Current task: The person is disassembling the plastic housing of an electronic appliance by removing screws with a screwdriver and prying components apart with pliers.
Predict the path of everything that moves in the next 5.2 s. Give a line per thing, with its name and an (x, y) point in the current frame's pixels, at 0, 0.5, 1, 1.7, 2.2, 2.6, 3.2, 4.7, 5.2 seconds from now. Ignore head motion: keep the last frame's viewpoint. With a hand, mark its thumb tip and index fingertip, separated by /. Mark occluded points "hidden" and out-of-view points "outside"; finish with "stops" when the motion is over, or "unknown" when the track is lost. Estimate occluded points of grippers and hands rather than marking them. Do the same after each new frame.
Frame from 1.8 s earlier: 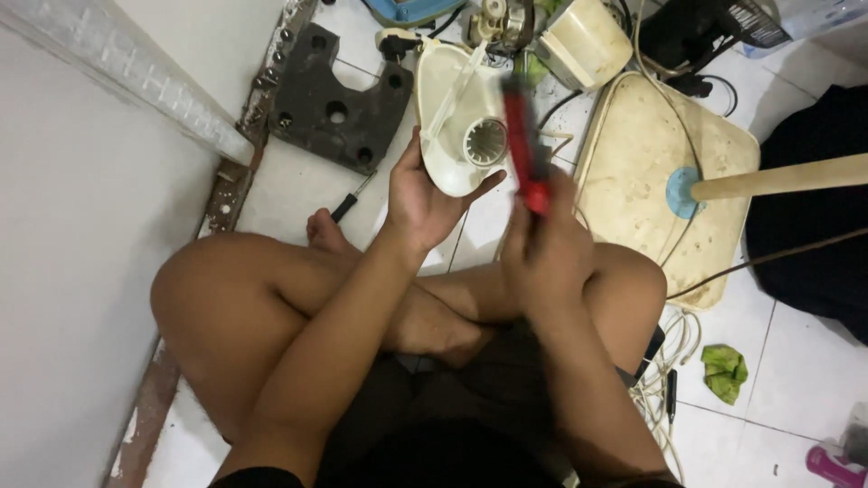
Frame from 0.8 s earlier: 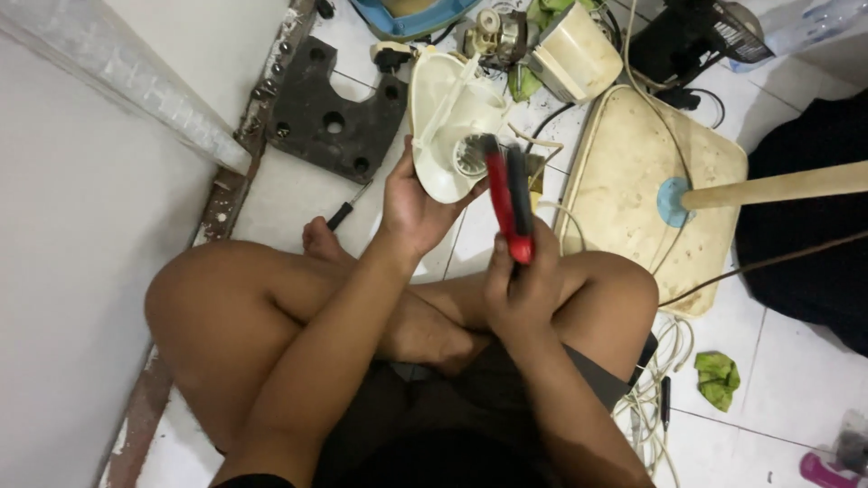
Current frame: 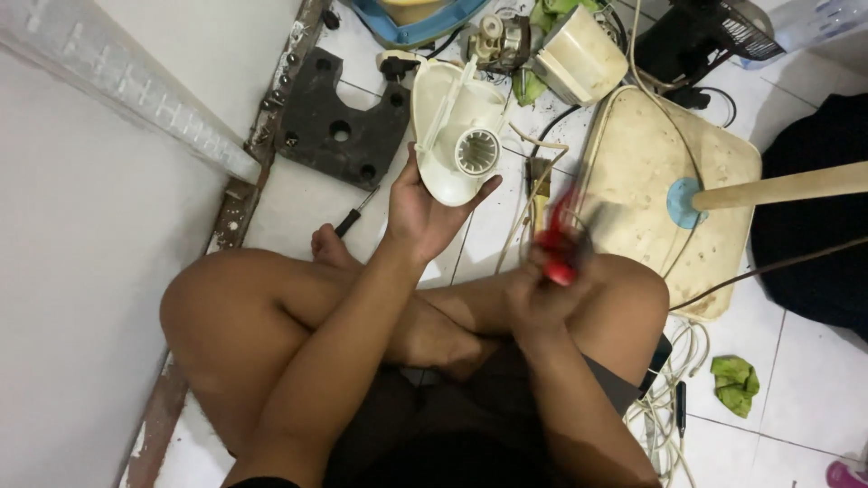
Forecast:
white and yellow plastic fan housing: (456, 126) (446, 128) (459, 135) (468, 161) (512, 185) (469, 194) (436, 165) stops
red and black pliers: (563, 241) (507, 187) (577, 224) (551, 170) (594, 181) (552, 175) (557, 230) (501, 305) (533, 306)
left hand: (411, 138)/(451, 127) (412, 139)/(451, 131) (420, 141)/(456, 135) (451, 184)/(443, 178) (470, 257)/(476, 210) (450, 185)/(446, 182) (411, 135)/(440, 142) (386, 135)/(446, 137) (385, 132)/(440, 130)
right hand: (536, 234)/(567, 216) (500, 225)/(529, 201) (536, 236)/(574, 219) (537, 192)/(547, 180) (575, 189)/(572, 190) (512, 189)/(533, 188) (529, 247)/(546, 236) (499, 326)/(512, 298) (518, 327)/(533, 292)

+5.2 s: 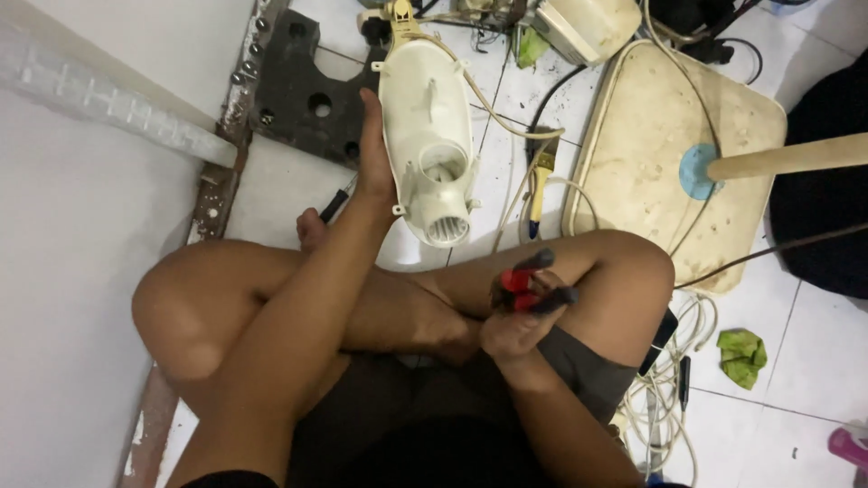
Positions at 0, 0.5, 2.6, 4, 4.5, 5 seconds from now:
white and yellow plastic fan housing: (426, 129) (427, 141) (424, 130) (452, 149) (448, 141) (439, 112)
red and black pliers: (532, 285) (502, 297) (472, 255) hidden hidden (438, 193)
left hand: (366, 100)/(428, 95) (363, 109)/(426, 104) (367, 104)/(427, 101) (432, 151)/(434, 116) (437, 143)/(434, 115) (445, 134)/(423, 109)
right hand: (516, 307)/(532, 271) (491, 318)/(510, 268) (478, 287)/(489, 251) (458, 217)/(478, 203) (375, 245)/(374, 220) (337, 215)/(353, 203)

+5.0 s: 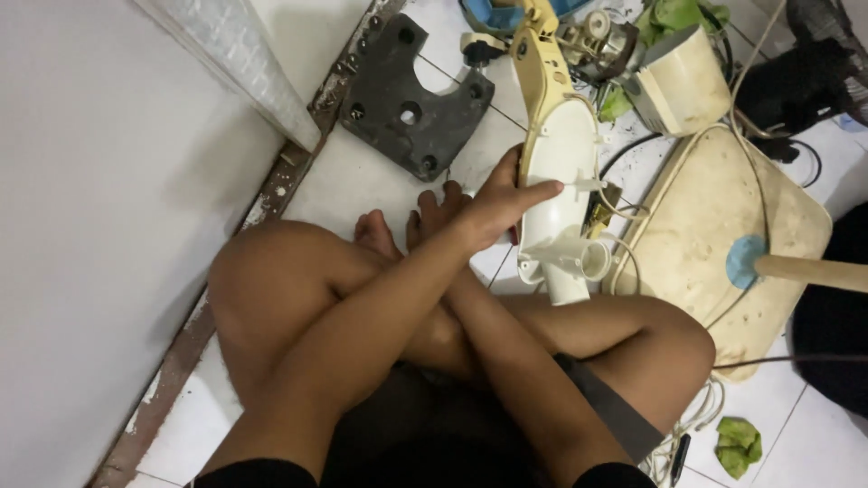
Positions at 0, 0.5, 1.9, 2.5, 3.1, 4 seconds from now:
white and yellow plastic fan housing: (557, 163) (565, 157) (567, 143) (532, 161) (503, 170) (507, 173)
small dark metal socket: hidden hidden hidden (579, 300) (538, 235) (486, 265)
left hand: (561, 189)/(538, 151) (552, 134)/(541, 136) (560, 161)/(543, 120) (546, 174)/(520, 153) (505, 150)/(494, 144) (506, 163)/(493, 138)
right hand: (407, 218)/(425, 210) (366, 98)/(375, 94) (422, 198)/(426, 197) (554, 296)/(554, 285) (534, 241)/(533, 227) (483, 274)/(489, 263)

